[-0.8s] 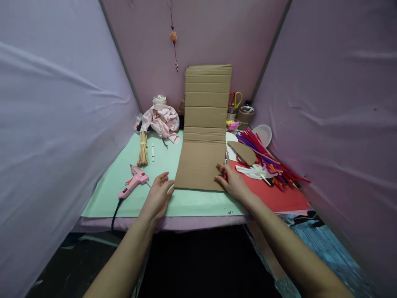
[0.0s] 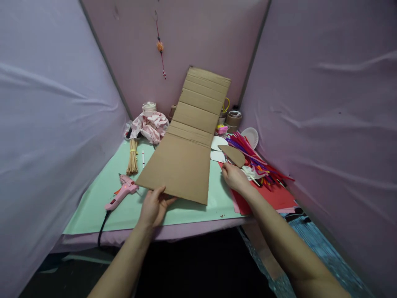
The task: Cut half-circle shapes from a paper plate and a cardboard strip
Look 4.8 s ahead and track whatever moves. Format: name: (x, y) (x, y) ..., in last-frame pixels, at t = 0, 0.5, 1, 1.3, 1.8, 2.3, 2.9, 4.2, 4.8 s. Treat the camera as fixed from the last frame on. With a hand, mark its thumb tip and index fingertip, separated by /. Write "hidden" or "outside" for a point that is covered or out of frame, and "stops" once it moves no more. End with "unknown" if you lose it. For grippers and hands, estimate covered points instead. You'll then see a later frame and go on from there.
large creased cardboard sheet: (190, 135) (189, 134) (191, 134) (191, 134) (190, 134) (190, 134) (189, 135) (166, 149) (167, 152)
half-circle cardboard piece: (233, 155) (233, 155) (234, 155) (232, 154) (225, 145) (221, 152) stops
red-handled scissors: (236, 161) (236, 161) (236, 161) (236, 161) (236, 161) (234, 161) (244, 150) (183, 213) (182, 218)
left hand: (167, 185)/(165, 180) (157, 189)/(156, 180) (156, 190)/(154, 179) (156, 190)/(153, 179) (155, 191)/(152, 179) (155, 191)/(154, 181) (154, 192)/(155, 183) (103, 187)/(114, 174) (105, 188)/(115, 176)
right hand: (224, 167)/(222, 170) (231, 170)/(230, 166) (241, 169)/(239, 168) (232, 167)/(237, 159) (244, 143)/(244, 143) (233, 159)/(238, 152) (245, 156)/(248, 152) (184, 219)/(189, 216) (183, 225)/(186, 223)

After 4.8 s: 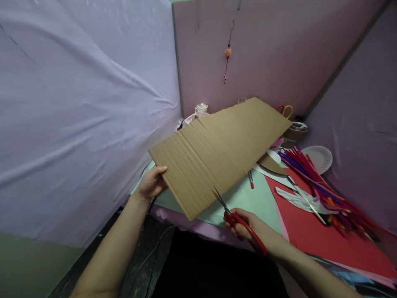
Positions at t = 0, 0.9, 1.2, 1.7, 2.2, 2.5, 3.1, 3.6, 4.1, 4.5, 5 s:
large creased cardboard sheet: (219, 151) (220, 153) (221, 153) (221, 153) (221, 152) (221, 153) (223, 152) (224, 152) (225, 153) (226, 153) (228, 155)
red-handled scissors: (236, 219) (234, 219) (236, 220) (239, 221) (242, 223) (263, 224) (253, 234) (241, 224) (239, 222) (240, 223) (240, 219)
left hand: (168, 168)/(174, 161) (170, 170)/(176, 163) (170, 170)/(176, 164) (171, 169)/(178, 164) (171, 170)/(177, 165) (172, 171)/(177, 166) (174, 171)/(179, 166) (175, 171)/(180, 163) (175, 171)/(181, 163) (174, 171)/(181, 165) (194, 189)/(196, 181)
right hand: (232, 226)/(229, 225) (229, 226)/(227, 227) (231, 227)/(229, 227) (233, 226)/(233, 228) (234, 233)/(239, 230) (255, 235)/(264, 229) (250, 247)/(244, 238) (237, 232)/(232, 228) (234, 226)/(234, 228) (229, 224)/(237, 229) (230, 220)/(238, 227)

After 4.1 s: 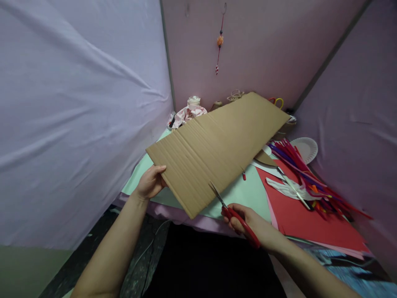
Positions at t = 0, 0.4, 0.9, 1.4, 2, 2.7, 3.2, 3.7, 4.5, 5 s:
large creased cardboard sheet: (217, 147) (218, 147) (221, 149) (222, 151) (221, 160) (219, 163) (220, 164) (235, 179) (281, 111) (240, 70)
red-handled scissors: (231, 214) (233, 214) (232, 211) (231, 211) (230, 207) (227, 208) (231, 211) (256, 254) (299, 238) (274, 224)
left hand: (167, 167)/(173, 158) (166, 166)/(173, 161) (187, 184)/(189, 176) (186, 187)/(190, 179) (190, 194)/(194, 187) (190, 204)/(196, 197) (189, 212)/(198, 203) (192, 123)/(206, 150) (212, 137)/(219, 124) (215, 110)/(216, 105)
right hand: (226, 217)/(226, 220) (222, 216)/(229, 220) (223, 212)/(230, 218) (222, 209)/(229, 218) (221, 207)/(231, 225) (218, 206)/(221, 222) (222, 214)/(225, 227) (235, 265)/(225, 221) (311, 268)/(283, 238) unknown

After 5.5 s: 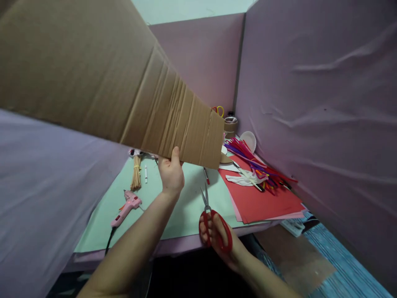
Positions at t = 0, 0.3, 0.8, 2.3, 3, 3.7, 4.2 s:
large creased cardboard sheet: (140, 99) (118, 140) (109, 161) (106, 165) (110, 171) (111, 176) (112, 177)
red-handled scissors: (211, 219) (211, 217) (207, 209) (210, 203) (210, 198) stops
left hand: (180, 145)/(178, 141) (169, 169)/(164, 165) (160, 178)/(156, 173) (161, 185)/(162, 183) (162, 192)/(165, 191) (163, 195)/(170, 196) (164, 195)/(167, 194)
right hand: (215, 211)/(202, 220) (212, 209)/(202, 215) (205, 204)/(199, 207) (202, 195)/(208, 203) (203, 187)/(205, 206) stops

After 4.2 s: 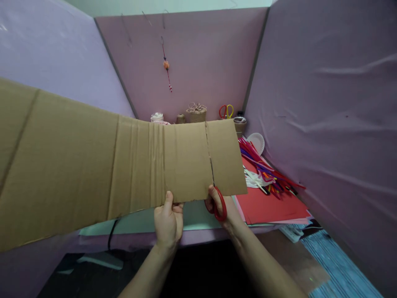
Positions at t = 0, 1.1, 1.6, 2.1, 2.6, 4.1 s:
large creased cardboard sheet: (124, 167) (111, 164) (113, 167) (101, 162) (106, 165) (114, 157)
red-handled scissors: (215, 195) (269, 199) (237, 168) (219, 174) (248, 166) (251, 180)
short cardboard strip: hidden hidden hidden hidden (225, 166) (229, 177)
left hand: (172, 189)/(174, 188) (161, 184)/(159, 182) (163, 193)/(164, 186) (169, 196)/(170, 188) (167, 194)/(167, 187) (174, 192)/(175, 190)
right hand: (210, 183)/(212, 202) (249, 200)/(250, 200) (226, 168)/(219, 167) (210, 169)/(202, 172) (229, 167)/(230, 159) (233, 179)/(236, 174)

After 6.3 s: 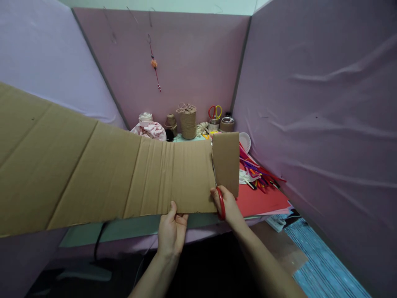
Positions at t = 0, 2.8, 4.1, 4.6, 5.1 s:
large creased cardboard sheet: (115, 176) (35, 198) hidden (78, 171) (75, 170)
red-handled scissors: (219, 196) (219, 183) (218, 184) (217, 183) (235, 190)
short cardboard strip: (226, 166) (238, 171) stops
left hand: (174, 200)/(177, 196) outside unknown
right hand: (210, 186)/(216, 197) (217, 186)/(221, 186) (217, 186)/(221, 184) (216, 186)/(220, 184) (230, 193)/(233, 185)

